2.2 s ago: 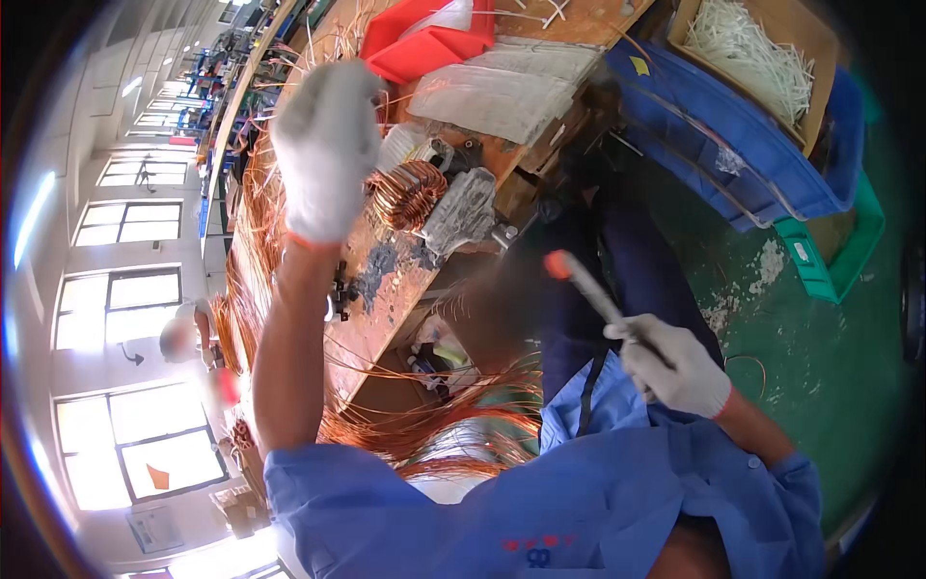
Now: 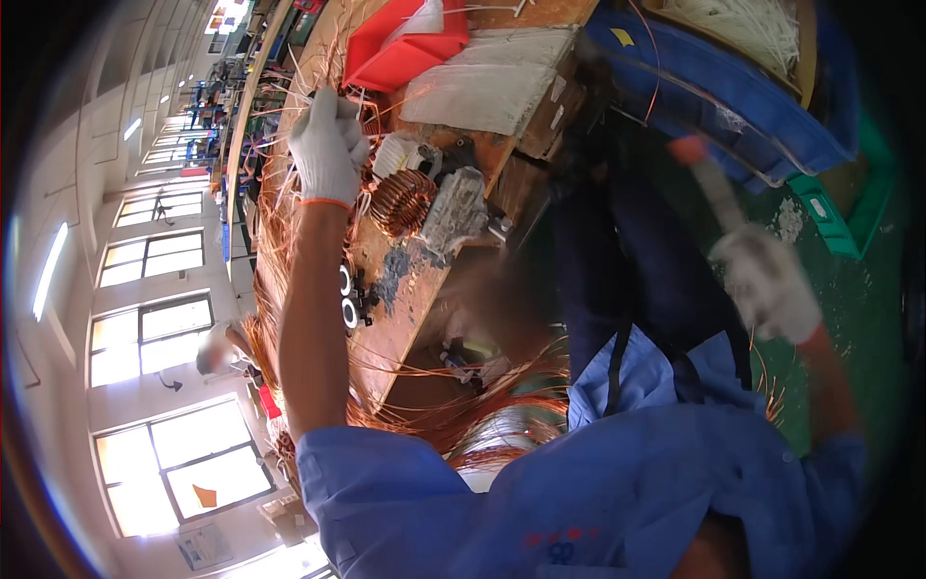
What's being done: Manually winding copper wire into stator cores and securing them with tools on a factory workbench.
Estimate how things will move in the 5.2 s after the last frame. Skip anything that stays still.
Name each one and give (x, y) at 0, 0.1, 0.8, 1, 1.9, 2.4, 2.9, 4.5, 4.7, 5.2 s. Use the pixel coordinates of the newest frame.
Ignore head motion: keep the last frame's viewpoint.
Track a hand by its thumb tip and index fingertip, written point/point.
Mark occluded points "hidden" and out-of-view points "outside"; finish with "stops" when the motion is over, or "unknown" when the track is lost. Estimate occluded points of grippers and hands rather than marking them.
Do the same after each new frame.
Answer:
orange-tipped winding hook tool: (719, 195) (502, 274) (790, 427) (815, 432) (420, 218) (787, 432) (676, 203) (447, 259) (439, 243) (695, 348)
long copper wire strand: (651, 72) (627, 79) (568, 274) (553, 297) (571, 59) (558, 285) (722, 161) (573, 124) (550, 96) (533, 273)
left hand: (333, 93)/(346, 113) (340, 109)/(356, 126) (431, 83)/(391, 74) (496, 277)/(483, 227) (361, 123)/(379, 142) (438, 115)/(404, 91) (375, 63)/(386, 93) (380, 68)/(394, 94) (361, 74)/(372, 99) (424, 80)/(391, 97)
right hand: (752, 269)/(736, 248) (554, 289)/(555, 317) (793, 425)/(796, 424) (823, 431)/(827, 432) (442, 256)/(463, 294) (797, 445)/(800, 441) (726, 270)/(709, 277) (455, 305)/(462, 344) (469, 283)/(471, 318) (716, 374)/(721, 363)

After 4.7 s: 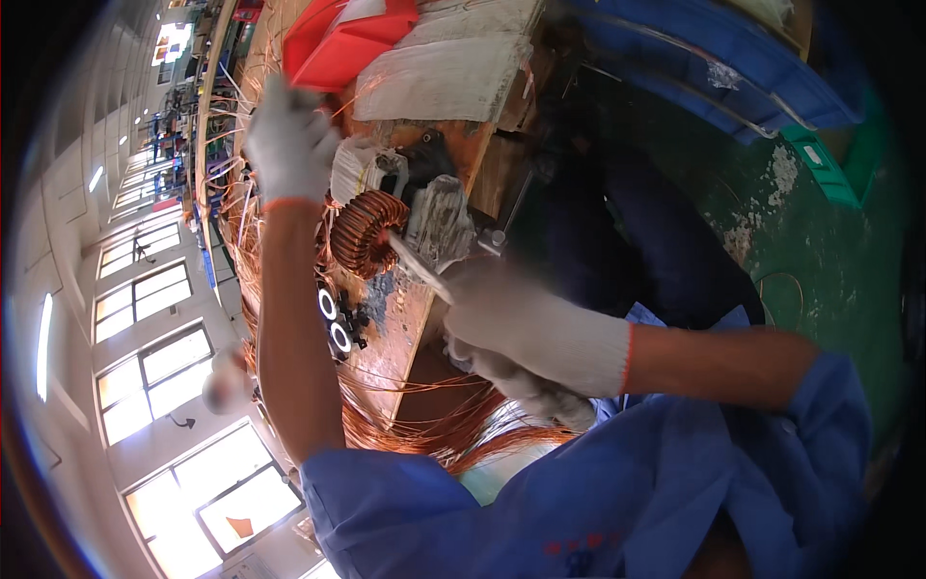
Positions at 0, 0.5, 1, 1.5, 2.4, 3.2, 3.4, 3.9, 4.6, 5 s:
orange-tipped winding hook tool: (420, 268) (712, 326) (816, 305) (515, 224) (511, 343) (576, 280) (562, 278) (496, 381) (437, 70) (594, 321)
copper-wound ring core: (369, 233) (369, 233) hidden hidden (234, 225) (361, 221) (358, 229) (365, 227) (359, 232) (365, 225)
long copper wire strand: (524, 65) (529, 265) (638, 140) (549, 160) (528, 224) (449, 340) (480, 368) (485, 422) (471, 359) (479, 438)
metal vise handle: (491, 243) (491, 243) (491, 243) (506, 227) (497, 211) (497, 211) (511, 210) stops
left hand: (292, 80)/(311, 106) (366, 72)/(332, 99) (437, 190)/(383, 165) (416, 147)/(396, 164) (290, 196)/(273, 217) (379, 214)/(349, 186) (369, 222)/(343, 200) (370, 225)/(340, 203) (352, 244)/(338, 219) (365, 244)/(337, 218)
right hand: (463, 309)/(472, 350) (736, 353)/(739, 339) (814, 315)/(816, 328) (481, 270)/(482, 273) (533, 320)/(521, 321) (549, 276)/(535, 256) (551, 220)/(545, 205) (496, 298)/(462, 280) (471, 105)/(469, 104) (558, 258)/(560, 242)

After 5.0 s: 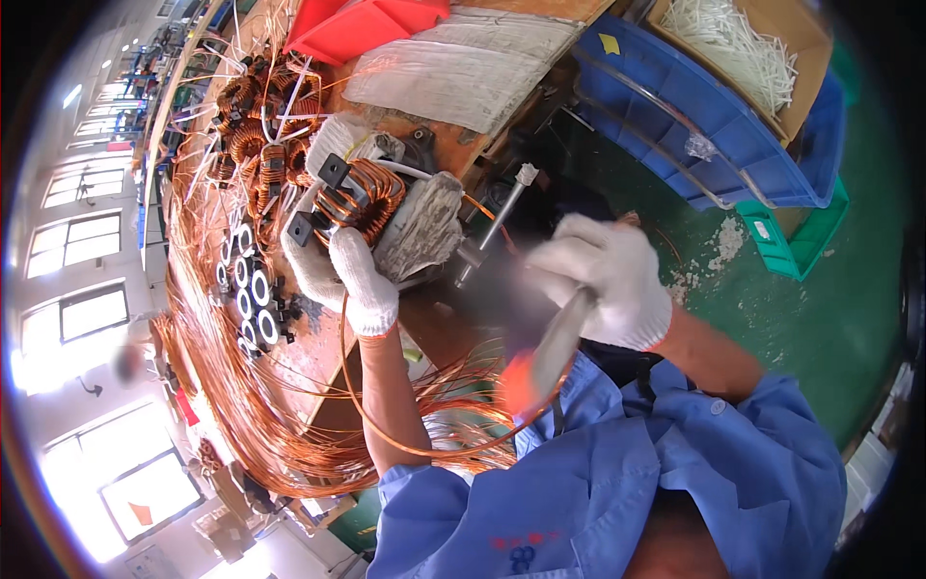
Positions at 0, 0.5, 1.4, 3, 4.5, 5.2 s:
orange-tipped winding hook tool: (558, 345) (634, 319) (772, 261) (772, 361) (479, 294) (584, 549)
long copper wire strand: (427, 453) (462, 418) hidden (540, 283) (459, 441) (486, 466)
left hand: (338, 225)/(310, 191) (357, 223)/(314, 187) (534, 249)/(498, 250) (482, 270)/(485, 247) (216, 132)/(271, 81) (322, 252)/(256, 231)
right hand: (531, 279)/(538, 263) (484, 216)/(485, 232) (749, 319)/(738, 292) (735, 348)/(739, 340) (545, 367)/(510, 319) (668, 527)/(624, 525)

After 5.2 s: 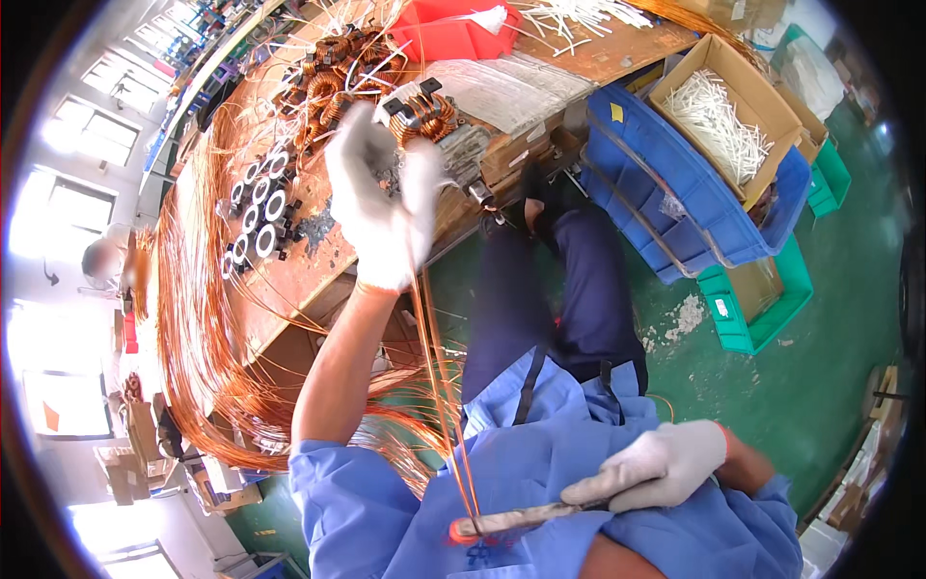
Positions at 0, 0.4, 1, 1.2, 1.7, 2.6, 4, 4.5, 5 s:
orange-tipped winding hook tool: (528, 517) (470, 193) (570, 515) (548, 512) (513, 276) (511, 289) (383, 208) (492, 332) (485, 334)
long copper wire strand: (441, 398) (442, 392) (443, 382) (285, 547) (443, 193) (440, 194) hidden hidden (413, 195)
left hand: (402, 132)/(359, 104) (344, 37)/(393, 37) (435, 175)/(404, 129) (350, 12)/(387, 23) (317, 64)/(354, 77) (282, 67)/(334, 77) (402, 9)/(400, 43) outside/(380, 23) (419, 48)/(402, 48)
right hand: (622, 500)/(575, 488) (501, 237)/(485, 206) (662, 482)/(621, 473) (626, 431)/(579, 431) (576, 310)/(546, 286) (583, 313)/(548, 295) (461, 224)/(419, 225) (579, 353)/(537, 340) (605, 345)/(550, 338)

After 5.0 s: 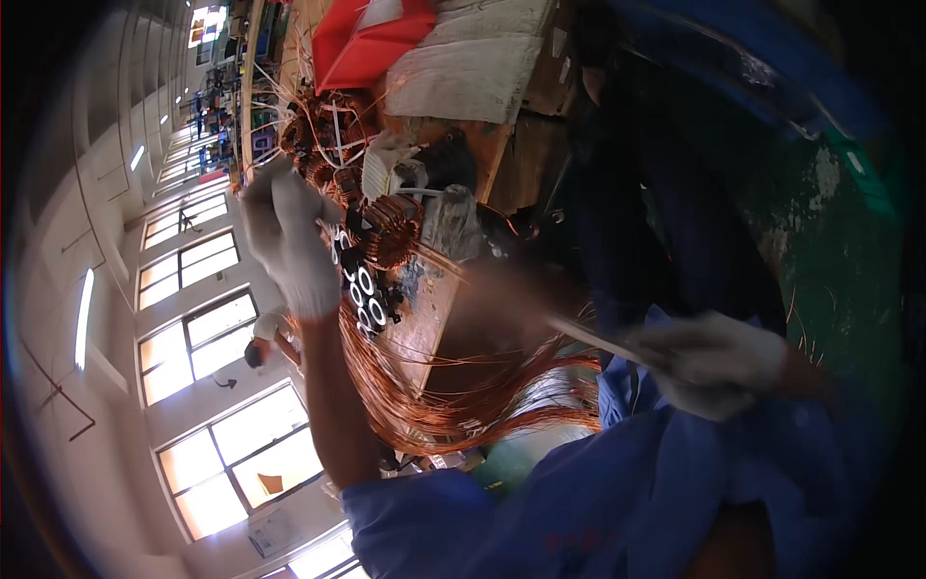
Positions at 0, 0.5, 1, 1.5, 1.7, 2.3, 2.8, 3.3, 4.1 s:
orange-tipped winding hook tool: (586, 336) (417, 260) (610, 295) (568, 322) (618, 326) (547, 306) (455, 120) stops
long copper wire strand: (441, 261) (526, 228) (611, 199) (450, 242) (449, 238) (446, 225) (448, 298) (448, 298) (419, 298)
left hand: (306, 175)/(304, 165) (293, 146)/(320, 165) (453, 169)/(445, 153) (334, 156)/(344, 155) (521, 263)/(508, 243) (363, 198)/(361, 172) (411, 216)/(394, 199) (416, 216)/(398, 200) (411, 198)/(392, 193)
right hand: (683, 380)/(636, 353) (439, 279)/(424, 275) (676, 340)/(630, 314) (643, 363)/(590, 340) (686, 362)/(641, 336) (607, 343)/(564, 342) (498, 47)/(485, 42) outside (436, 329)/(432, 292)

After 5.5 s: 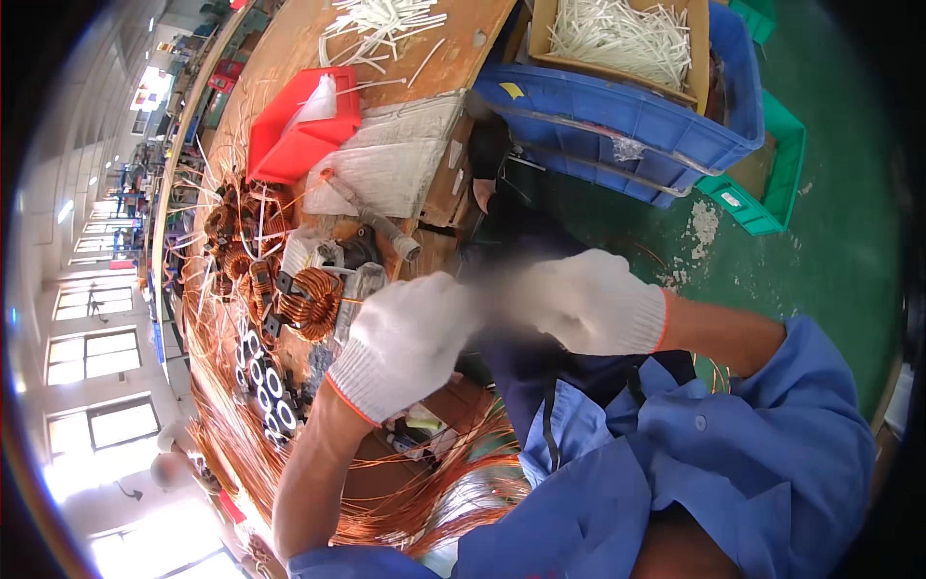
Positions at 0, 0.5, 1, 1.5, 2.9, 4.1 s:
long copper wire strand: (354, 301) (390, 313) (387, 306) (390, 307) (387, 306) (383, 305)
white insulating sleeve: hidden (622, 351) (619, 364) (650, 313) hidden hidden
left hand: (471, 316)/(476, 303) (554, 354)/(549, 353) (546, 328)/(545, 328) (540, 331)/(546, 329) (541, 334)/(543, 328) (549, 321)/(549, 317)
right hand: (521, 317)/(527, 298) (577, 352)/(580, 354) (591, 343)/(576, 302) (639, 329)/(630, 280) (582, 344)/(576, 320) (598, 321)/(592, 300)

